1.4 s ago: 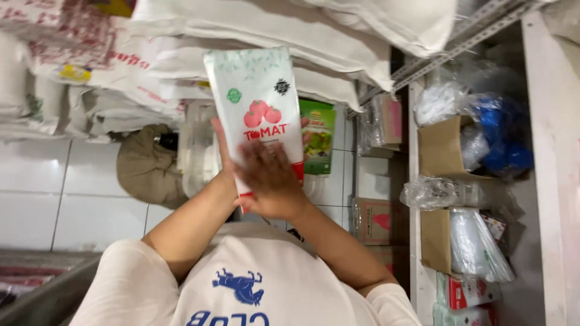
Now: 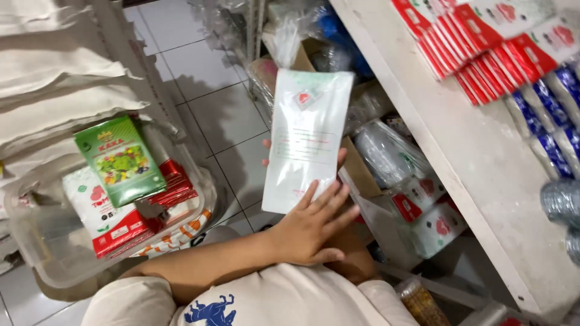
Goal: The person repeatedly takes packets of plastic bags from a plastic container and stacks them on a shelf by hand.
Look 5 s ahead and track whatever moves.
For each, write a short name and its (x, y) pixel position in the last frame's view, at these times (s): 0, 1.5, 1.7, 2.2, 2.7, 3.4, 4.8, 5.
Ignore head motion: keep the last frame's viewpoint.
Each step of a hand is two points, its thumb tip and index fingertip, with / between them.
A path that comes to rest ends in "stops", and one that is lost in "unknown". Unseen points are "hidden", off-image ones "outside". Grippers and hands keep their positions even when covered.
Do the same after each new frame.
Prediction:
white and red TOMAT bag packet: (306, 141) (385, 74) (409, 41) (455, 8) (473, 11) outside stops
left hand: (340, 247)/(348, 201) (386, 32)/(385, 40) (409, 7)/(403, 18) (456, 7)/(445, 7) (467, 20)/(463, 13) (398, 20)/(401, 15) (79, 212)/(88, 210) (90, 219)/(95, 218)
right hand: (341, 160)/(295, 125) (351, 146)/(342, 143) (378, 117)/(366, 119) (441, 58)/(428, 53) (454, 56)/(444, 50) (450, 118)/(437, 99) (197, 214)/(192, 214) (182, 218)/(181, 212)

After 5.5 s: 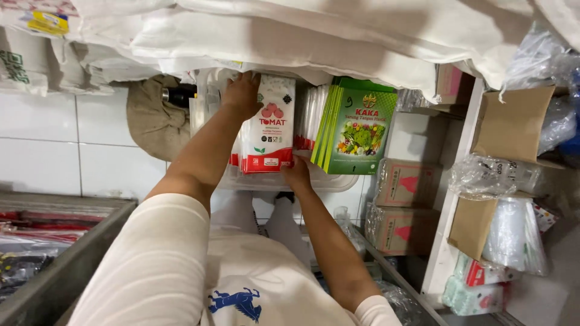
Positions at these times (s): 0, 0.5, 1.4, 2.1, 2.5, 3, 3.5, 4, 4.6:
white and red TOMAT bag packet: (269, 123) (259, 135) (233, 136) (292, 183) (476, 174) outside outside outside outside
left hand: (262, 106)/(257, 73) (245, 125)/(231, 117) (158, 110)/(258, 90) (247, 165)/(285, 133) (442, 211)/(431, 125) (571, 266)/outside outside outside outside
right hand: (283, 166)/(285, 155) (275, 173)/(273, 162) (217, 198)/(224, 140) (233, 183)/(255, 111) (440, 220)/(437, 118) outside/(579, 214) outside outside/(567, 284) outside

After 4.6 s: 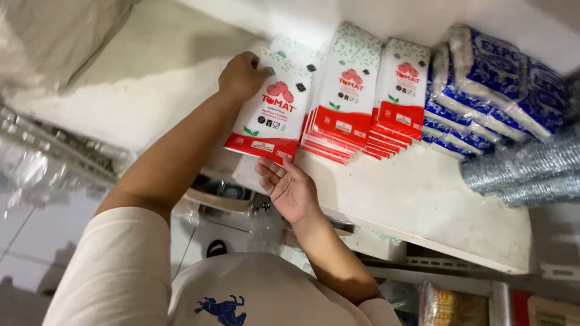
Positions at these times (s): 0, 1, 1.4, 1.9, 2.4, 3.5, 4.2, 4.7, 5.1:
white and red TOMAT bag packet: (275, 106) (259, 96) stops
left hand: (269, 71)/(257, 67) (224, 122)/(228, 105) (194, 272)/(191, 260) outside outside outside outside outside outside
right hand: (288, 158)/(274, 154) (311, 186)/(303, 179) (320, 237)/(311, 231) (266, 324)/outside outside outside outside outside outside

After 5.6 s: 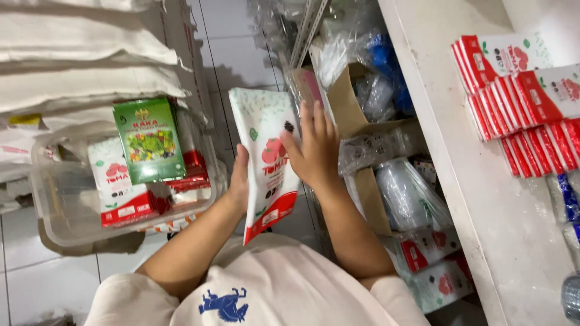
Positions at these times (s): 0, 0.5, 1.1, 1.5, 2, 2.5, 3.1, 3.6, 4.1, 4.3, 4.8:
white and red TOMAT bag packet: (268, 163) (348, 127) (349, 159) (343, 164) (380, 133) (478, 89) (503, 110) (491, 65) stops
left hand: (237, 150)/(282, 141) (358, 246)/(375, 201) (359, 158)/(360, 111) (367, 168)/(363, 142) (404, 85)/(411, 87) (487, 68)/(483, 70) (496, 102)/(492, 103) (494, 57)/(502, 50) (366, 91)/(378, 87) (326, 111)/(338, 106) (264, 160)/(271, 154)
right hand: (273, 134)/(297, 96) (393, 147)/(336, 105) (388, 174)/(340, 139) (345, 169)/(356, 139) (362, 181)/(354, 172) (466, 127)/(454, 124) (482, 132)/(489, 131) (471, 145)/(474, 137) (455, 173)/(457, 163) (441, 169)/(442, 158) (350, 164)/(345, 154)

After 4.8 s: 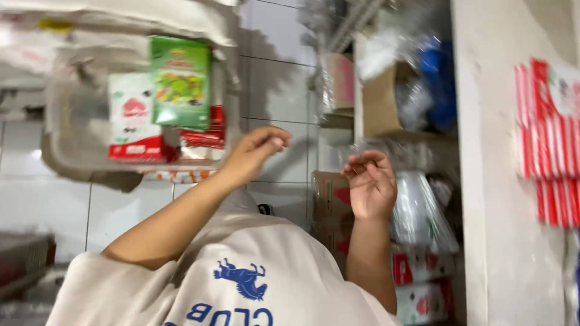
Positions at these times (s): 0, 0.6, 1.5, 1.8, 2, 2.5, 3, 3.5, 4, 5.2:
white and red TOMAT bag packet: (134, 117) (134, 117) (135, 130) (130, 128) (107, 122) outside (40, 47) (208, 129) (336, 183) (507, 156)
left hand: (279, 142)/(287, 137) (118, 110)/(127, 111) (124, 110)/(118, 96) (118, 106)/(116, 98) (87, 98)/(86, 92) outside outside/(91, 39) (166, 121)/(241, 123) (305, 168)/(344, 180) (497, 155)/(528, 109)
right hand: (372, 165)/(368, 153) (194, 179)/(187, 179) (160, 165)/(166, 159) (156, 156)/(156, 158) (148, 155)/(149, 152) (110, 138)/(110, 122) (37, 145)/(32, 90) (211, 127)/(232, 83) (334, 206)/(390, 170) (505, 185)/(501, 150)

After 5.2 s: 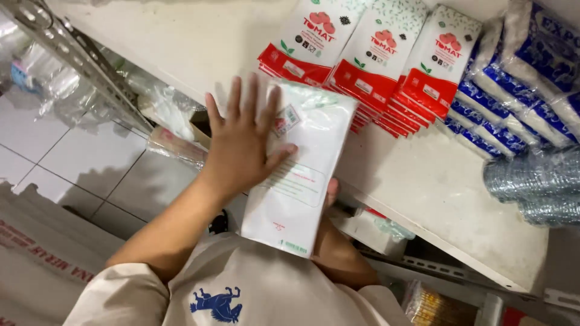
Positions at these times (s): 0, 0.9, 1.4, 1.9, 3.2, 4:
white and red TOMAT bag packet: (297, 168) (261, 57) (319, 10) outside outside hidden
left hand: (298, 153)/(275, 93) outside outside outside (139, 314)/(147, 299) outside
right hand: (322, 185)/(301, 134) (261, 127)/(257, 113) (316, 79)/(313, 73) (315, 89)/(312, 75) (248, 246)/(233, 242) outside

